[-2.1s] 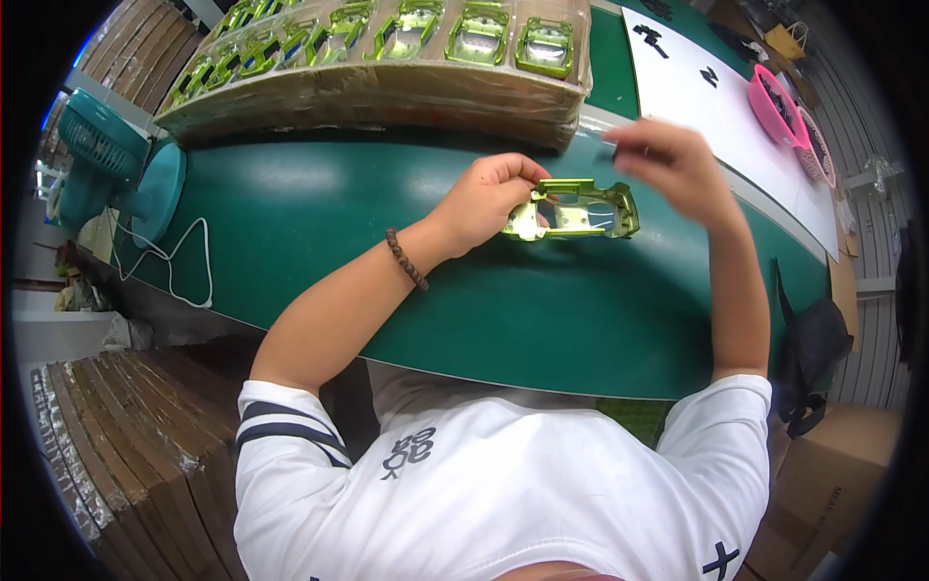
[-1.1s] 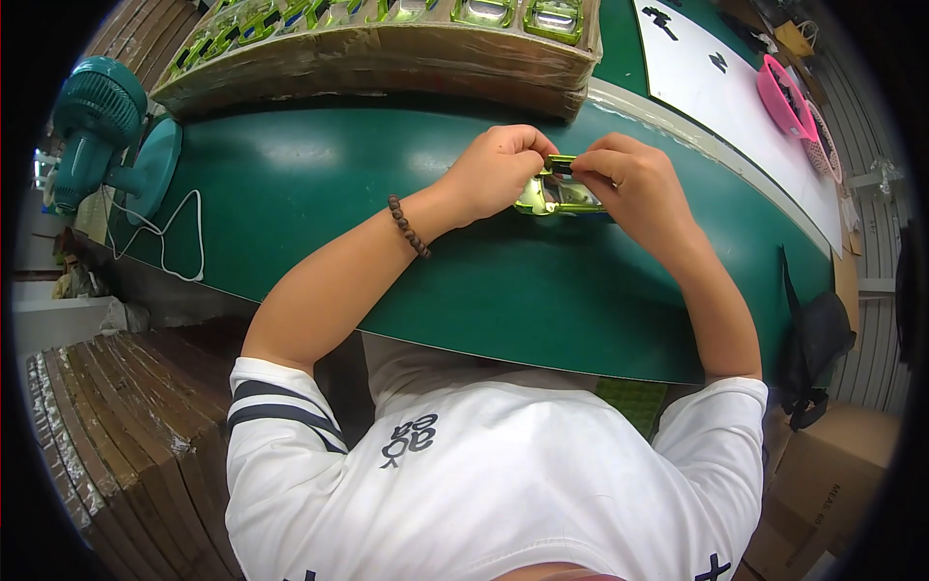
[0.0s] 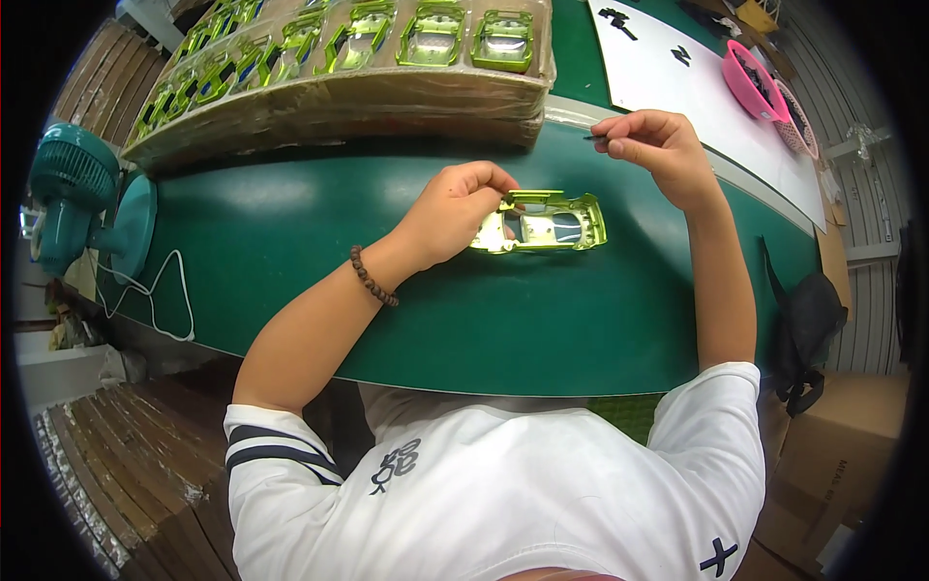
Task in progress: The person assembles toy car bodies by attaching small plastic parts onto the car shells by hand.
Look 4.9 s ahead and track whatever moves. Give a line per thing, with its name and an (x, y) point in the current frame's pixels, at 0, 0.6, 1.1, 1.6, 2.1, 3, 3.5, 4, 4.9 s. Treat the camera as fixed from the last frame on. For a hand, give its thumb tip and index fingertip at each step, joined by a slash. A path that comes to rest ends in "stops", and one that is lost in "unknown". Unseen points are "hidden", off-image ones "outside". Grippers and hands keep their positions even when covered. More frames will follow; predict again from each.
green toy car shell: (539, 222) (536, 225) (528, 236) (530, 241) (533, 236) (534, 219) stops
small black plastic part: (597, 138) (640, 66) (627, 53) stops
small black plastic part: hidden hidden hidden hidden (700, 85) (539, 197) (532, 209) (546, 215) (536, 199)
left hand: (495, 198)/(515, 196) (499, 199)/(517, 197) (490, 211)/(506, 208) (491, 219)/(507, 214) (494, 211)/(512, 205) (506, 196)/(523, 189) stops
right hand: (613, 144)/(606, 136) (643, 70)/(648, 67) (677, 60)/(671, 48) (694, 71)/(685, 61) (699, 88)/(695, 79) (562, 208)/(554, 193) (550, 219)/(550, 206) (565, 228)/(559, 211) (558, 205)/(557, 193)

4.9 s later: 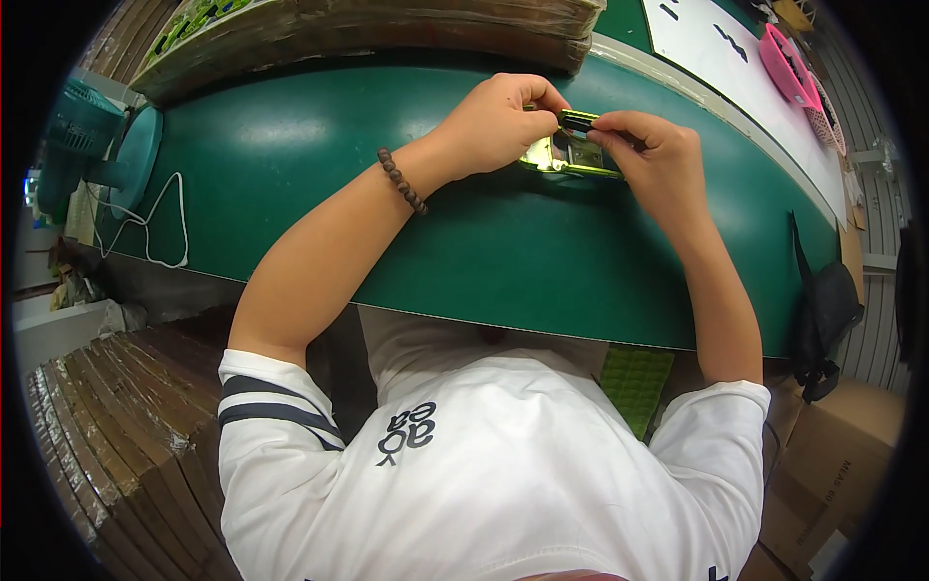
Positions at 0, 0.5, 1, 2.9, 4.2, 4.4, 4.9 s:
green toy car shell: (572, 147) (575, 156) (580, 171) (571, 179) (578, 179) (574, 177) (593, 117)
left hand: (544, 125)/(563, 120) (564, 136)/(554, 128) (549, 143)/(551, 143) (560, 153)/(552, 143) (563, 148)/(559, 146) (558, 144)/(558, 137) (551, 101)/(564, 45)
right hand: (599, 133)/(598, 121) (595, 133)/(611, 117) (588, 146)/(596, 148) (587, 159)/(594, 154) (587, 158)/(604, 166) (591, 160)/(597, 153) (608, 186)/(618, 103)

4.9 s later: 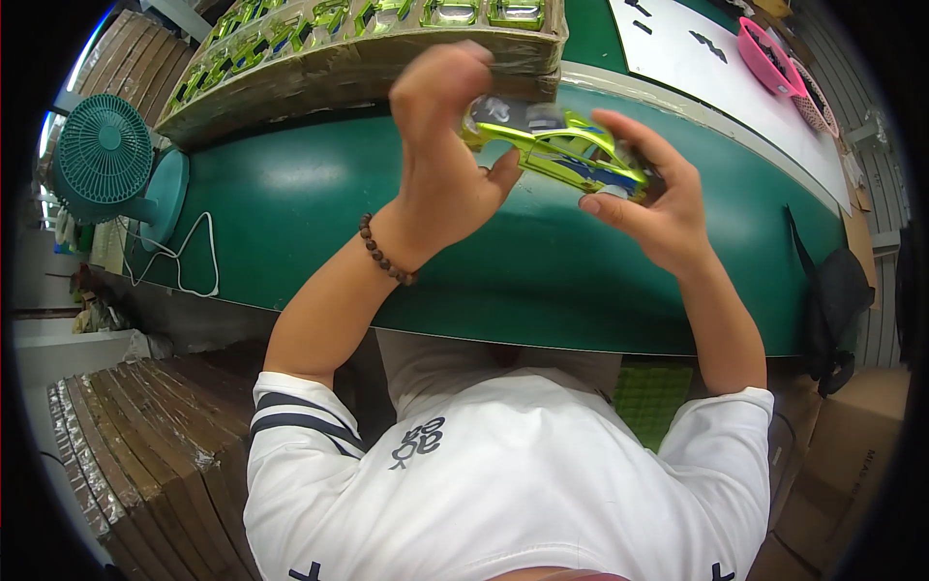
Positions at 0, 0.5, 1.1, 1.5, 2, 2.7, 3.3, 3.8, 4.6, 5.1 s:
green toy car shell: (559, 147) (578, 149) (575, 156) (593, 121) (583, 155) (583, 159) (571, 166) (566, 189) (572, 194) (499, 21)
left hand: (519, 138)/(515, 90) (504, 130)/(568, 141) (496, 120)/(568, 169) (485, 116)/(495, 107) (547, 190)/(557, 162) (545, 201)/(568, 187) (531, 202)/(556, 189) (529, 165)/(558, 126) (554, 221)/(569, 143) (437, 7)/outside
right hand: (583, 207)/(587, 129) (600, 190)/(664, 122) (594, 198)/(669, 140) (647, 124)/(619, 133) (633, 142)/(609, 150) (631, 143)/(610, 137) (611, 152)/(593, 144) (602, 166)/(586, 143) (604, 173)/(589, 149) (590, 164)/(608, 107)

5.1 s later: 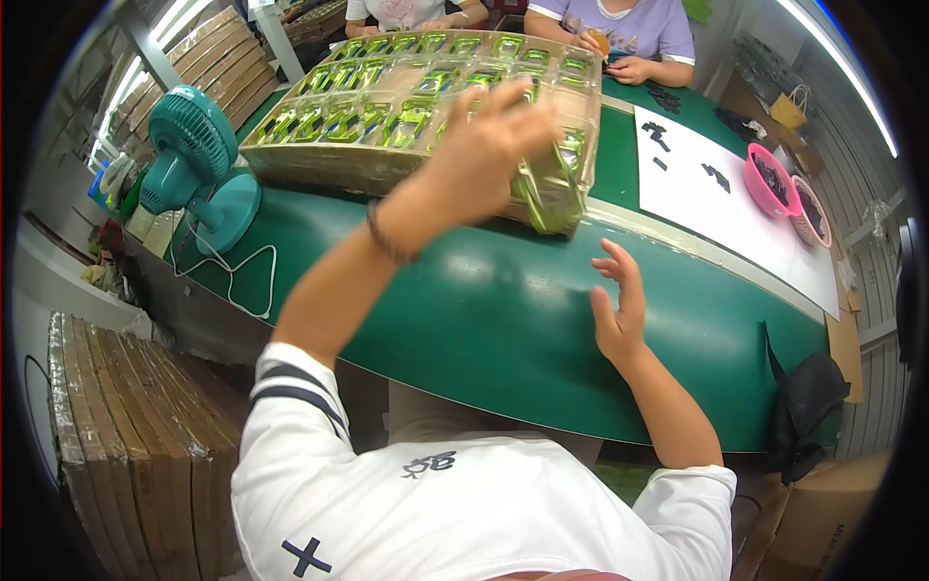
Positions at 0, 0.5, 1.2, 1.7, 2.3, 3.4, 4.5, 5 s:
green toy car shell: (540, 177) (560, 101) (566, 100) (566, 100) (566, 100) hidden hidden hidden
green toy car shell: hidden hidden (510, 92) (502, 80) (551, 264) (571, 320) (553, 315) (577, 283)
small black plastic part: (659, 163) (659, 163) (649, 167) (640, 205) hidden hidden (547, 331) (568, 299)
left hand: (498, 149)/(552, 138) (560, 87)/(581, 90) (535, 96)/(508, 82) (525, 72)/(491, 67) (549, 294)/(549, 223) (562, 341)/(580, 322) (559, 335)/(567, 291) (556, 302)/(561, 292)
right hand: (587, 289)/(608, 245) (569, 281)/(568, 269) (631, 169)/(650, 168) (620, 227)/(646, 206) (636, 277)/(641, 274) (582, 324)/(580, 310) (571, 337)/(566, 319) (588, 310)/(581, 301)

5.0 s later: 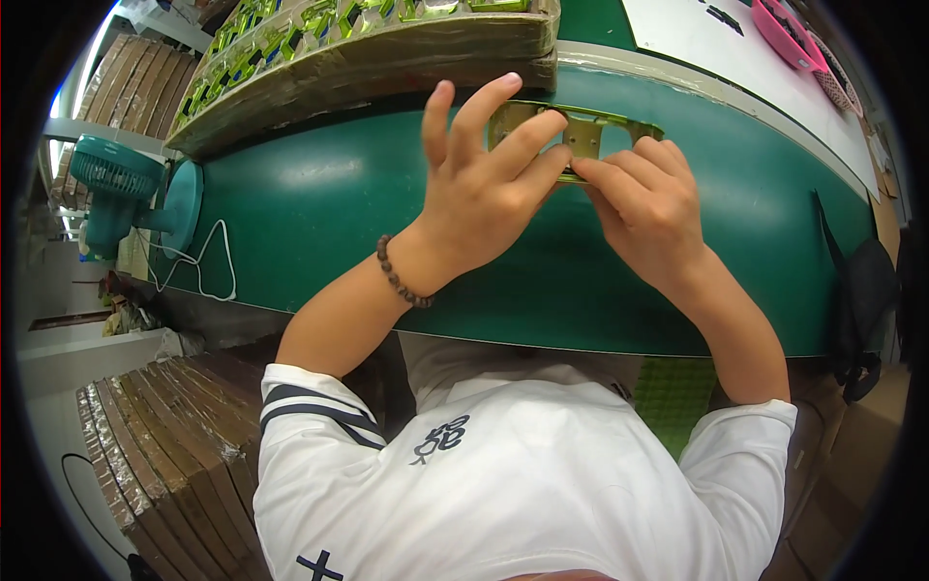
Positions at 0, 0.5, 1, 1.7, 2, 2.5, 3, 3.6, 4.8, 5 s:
green toy car shell: (575, 142) (576, 157) (579, 191) (577, 159) (573, 169) (593, 208) (601, 249) (564, 142) (579, 116) (579, 118)
small black plastic part: (569, 168) (574, 180) hidden hidden hidden hidden hidden hidden (578, 191) (583, 196)
left hand: (553, 175)/(555, 161) (554, 190)/(561, 177) (551, 222)/(558, 215) (537, 204)/(559, 183) (533, 217)/(544, 194) (573, 255)/(570, 189) (553, 275)/(562, 243) (544, 199)/(547, 189) (543, 203)/(556, 172) (540, 209)/(549, 181)
right hand: (600, 180)/(587, 168) (602, 185)/(591, 175) (595, 224)/(594, 219) (596, 192)/(606, 180) (591, 202)/(600, 169) (600, 207)/(623, 115) (612, 201)/(605, 137) (595, 199)/(589, 179) (599, 209)/(666, 112) (590, 209)/(664, 118)

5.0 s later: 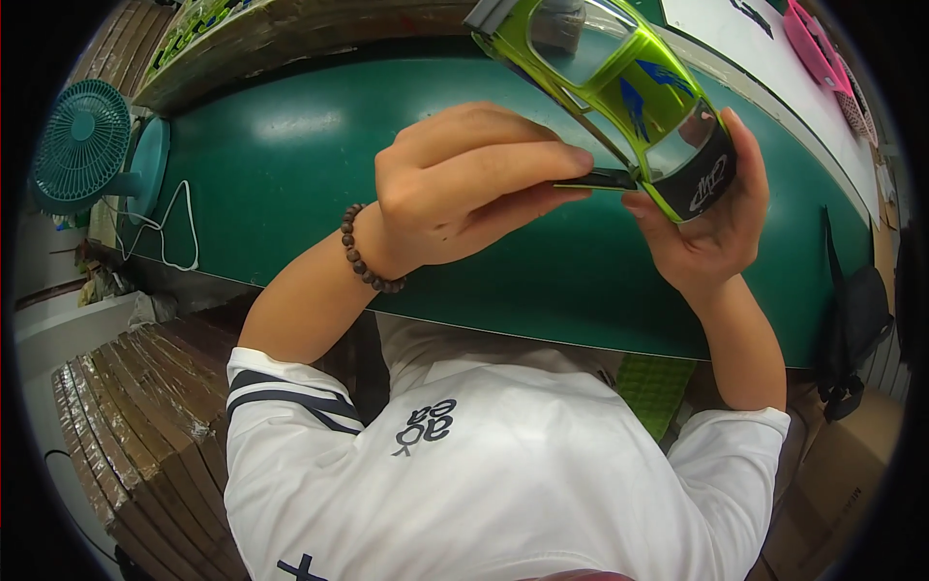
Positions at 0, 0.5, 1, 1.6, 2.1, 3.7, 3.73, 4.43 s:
green toy car shell: (617, 87) (562, 109) (569, 154) (549, 158) (591, 187) (645, 172) (643, 172) (553, 142)
small black plastic part: (610, 179) (658, 99) (642, 107) hidden hidden hidden hidden hidden
left hand: (555, 186)/(578, 156) (554, 209)/(377, 50) (575, 241)/(539, 9) (555, 149)/(558, 110) (565, 162)/(581, 122) (607, 231)/(625, 131) (606, 222)/(622, 127) (541, 127)/(549, 124)
right hand: (610, 193)/(713, 108) (673, 139)/(582, 147) (675, 138)/(594, 203) (676, 158)/(559, 136) (604, 205)/(567, 131) (613, 168)/(614, 123) (612, 169)/(612, 124) (735, 4)/(735, 0)

